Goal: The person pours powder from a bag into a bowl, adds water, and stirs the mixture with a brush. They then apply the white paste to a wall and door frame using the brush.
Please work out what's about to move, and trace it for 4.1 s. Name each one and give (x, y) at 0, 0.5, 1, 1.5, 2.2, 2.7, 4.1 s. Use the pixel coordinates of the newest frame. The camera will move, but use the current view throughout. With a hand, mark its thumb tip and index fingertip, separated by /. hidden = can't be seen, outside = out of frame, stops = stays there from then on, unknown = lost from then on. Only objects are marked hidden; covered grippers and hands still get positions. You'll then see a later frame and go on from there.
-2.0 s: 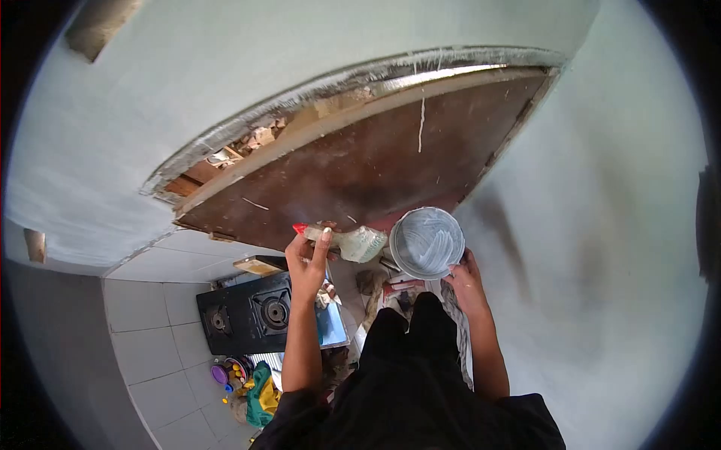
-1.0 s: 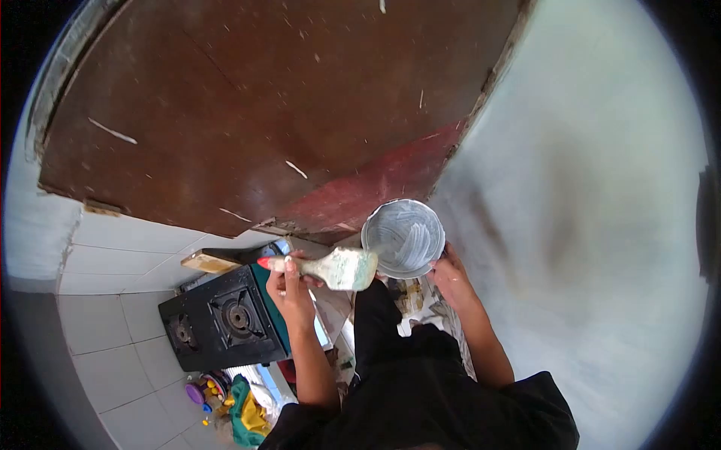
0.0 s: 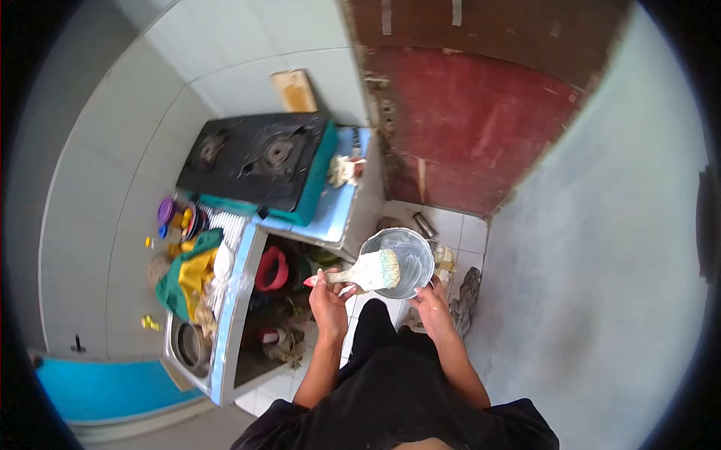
round paint bowl: (398, 262) (266, 320) (231, 338) (224, 332) (218, 331) stops
paintbrush with red-tipped handle: (357, 273) (249, 341) (226, 363) (212, 349) (213, 341) stops
clear plastic bag of white powder: (223, 263) (223, 263) (223, 263) (223, 263) (223, 263) (220, 263) (220, 328)
left hand: (317, 274)/(335, 271) (229, 359)/(238, 349) (217, 381)/(220, 374) (208, 367)/(210, 360) (209, 355)/(211, 349) (204, 351)/(212, 352) (217, 321)/(211, 314)
right hand: (419, 291)/(423, 271) (286, 322)/(288, 310) (241, 332)/(242, 331) (231, 322)/(230, 319) (226, 318)/(227, 310) (216, 276)/(218, 271) (192, 317)/(193, 318)

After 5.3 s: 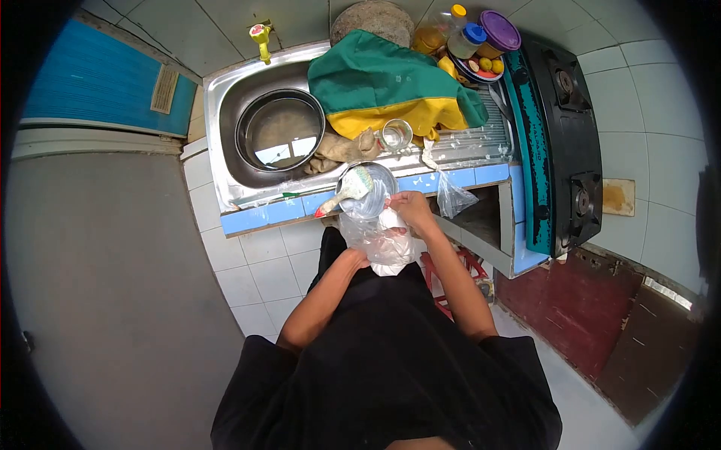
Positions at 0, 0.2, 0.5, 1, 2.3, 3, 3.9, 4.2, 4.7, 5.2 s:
left hand: (401, 232)/(401, 235) (394, 230)/(397, 231) (391, 228)/(394, 228) (388, 228)/(395, 229) (395, 234)/(398, 233) (391, 235)/(396, 235) (384, 233)/(390, 231) (387, 235)/(392, 231) (389, 236)/(393, 234) (404, 242)/(399, 235)

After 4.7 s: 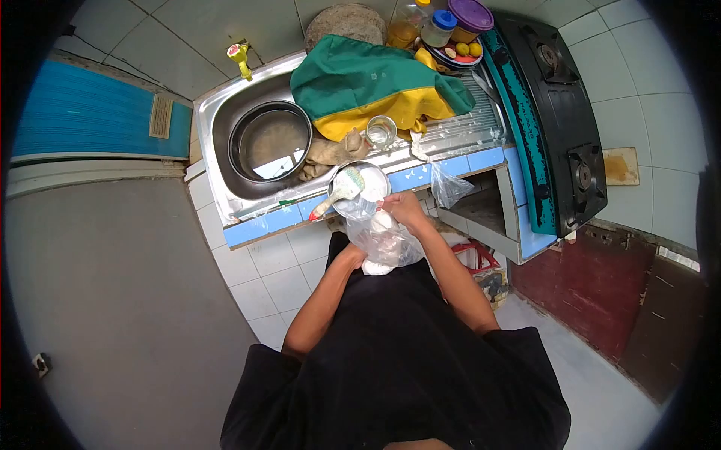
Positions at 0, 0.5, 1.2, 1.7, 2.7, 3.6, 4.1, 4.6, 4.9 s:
clear plastic bag of white powder: (381, 241) (386, 243) (389, 246) (394, 249) (402, 243) (434, 210) (469, 143) (448, 138) (447, 138)
left hand: (385, 232)/(390, 230) (399, 236)/(395, 230) (403, 238)/(383, 223) (407, 241)/(389, 220) (410, 242)/(394, 216) (397, 240)/(398, 224) (384, 227)/(384, 222) (383, 226)/(381, 216) (387, 223)/(385, 213)
right hand: (377, 202)/(379, 206) (380, 200)/(380, 201) (380, 200)/(378, 202) (383, 203)/(381, 204) (387, 208)/(382, 209) (442, 186)/(432, 185) (488, 115)/(480, 113) (465, 130)/(459, 128) (457, 136)/(453, 138)

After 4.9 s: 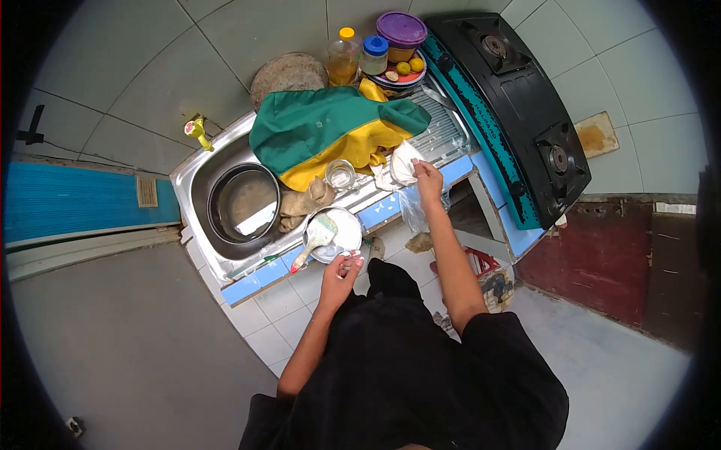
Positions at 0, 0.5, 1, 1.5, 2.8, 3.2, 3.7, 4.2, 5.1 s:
clear glass mug with red print: (339, 174) (339, 174) (339, 174) (339, 174) (236, 210) (239, 205) (247, 203) (242, 206) (254, 203)
left hand: (360, 263)/(358, 253) (358, 263)/(355, 256) (330, 246)/(325, 238) (361, 175)/(364, 174) (238, 221)/(235, 223) (242, 217)/(239, 219) (249, 216)/(245, 217) (242, 216)/(239, 221) (247, 217)/(247, 224)
right hand: (415, 159)/(413, 161) (407, 171)/(416, 166) (409, 185)/(410, 171) (406, 187)/(409, 171) (362, 226)/(361, 210) (365, 229)/(366, 213) (367, 227)/(368, 211) (369, 232)/(370, 214) (368, 237)/(373, 220)

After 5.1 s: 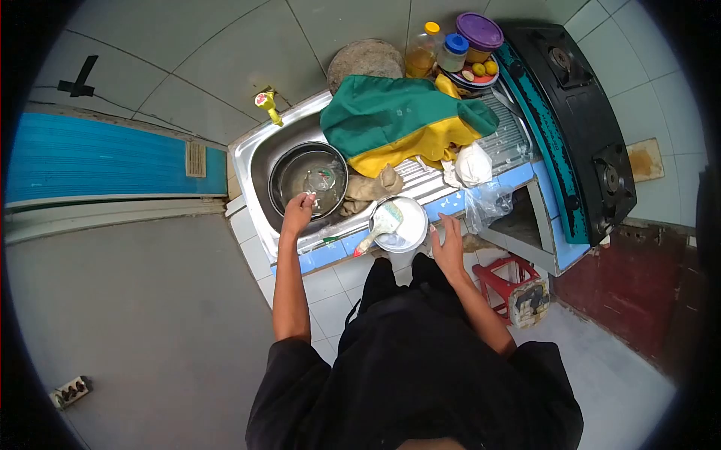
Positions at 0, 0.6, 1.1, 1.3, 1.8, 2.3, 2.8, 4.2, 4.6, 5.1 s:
round paint bowl: (399, 224) (399, 224) (399, 224) (399, 224) (399, 224) (399, 224) (399, 224) (404, 228) (414, 231) (417, 225)
paintbrush with red-tipped handle: (379, 227) (379, 227) (379, 227) (379, 227) (379, 227) (379, 227) (379, 227) (379, 227) (379, 227) (398, 226)
clear glass mug with red print: (321, 182) (361, 197) (383, 210) (382, 210) (373, 210) (372, 205) (373, 203) (416, 174) stops
left hand: (313, 195)/(311, 203) (349, 213)/(343, 219) (372, 226)/(366, 224) (371, 226)/(364, 225) (367, 225)/(359, 225) (364, 222)/(357, 222) (363, 219)/(356, 220) (400, 184)/(393, 184) (373, 240)/(373, 225) (405, 251)/(411, 239)
right hand: (435, 230)/(441, 214) (439, 231)/(445, 216) (443, 233)/(449, 218) (444, 234)/(452, 219) (444, 236)/(450, 221) (443, 236)/(449, 224) (443, 236)/(448, 226) (422, 246)/(418, 242) (435, 247)/(430, 244) (441, 240)/(433, 237)

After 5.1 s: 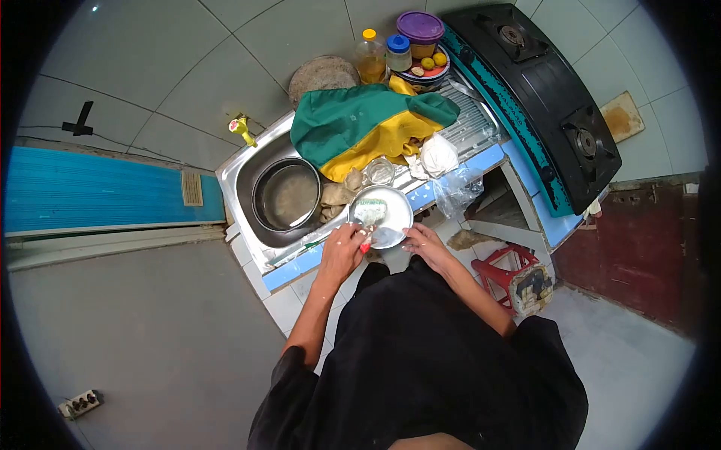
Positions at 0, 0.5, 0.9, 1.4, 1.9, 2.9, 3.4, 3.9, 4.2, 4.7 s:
round paint bowl: (381, 217) (384, 212) (382, 219) (376, 221) (368, 224) stops
paintbrush with red-tipped handle: (367, 223) (391, 216) (382, 210) (366, 215) (357, 217) (347, 229) (357, 231) (345, 226) (363, 220) (363, 226)
left hand: (367, 242)/(370, 229) (382, 229)/(388, 219) (377, 219)/(380, 211) (362, 221)/(357, 218) (350, 210)/(344, 214) (344, 219)/(341, 225) (352, 223)/(348, 228) (342, 219)/(337, 229) (358, 216)/(357, 219) (357, 219)/(354, 222)
right hand: (407, 229)/(402, 228) (410, 220)/(405, 218) (408, 223)/(401, 220) (401, 225)/(396, 222) (391, 229)/(388, 228) stops

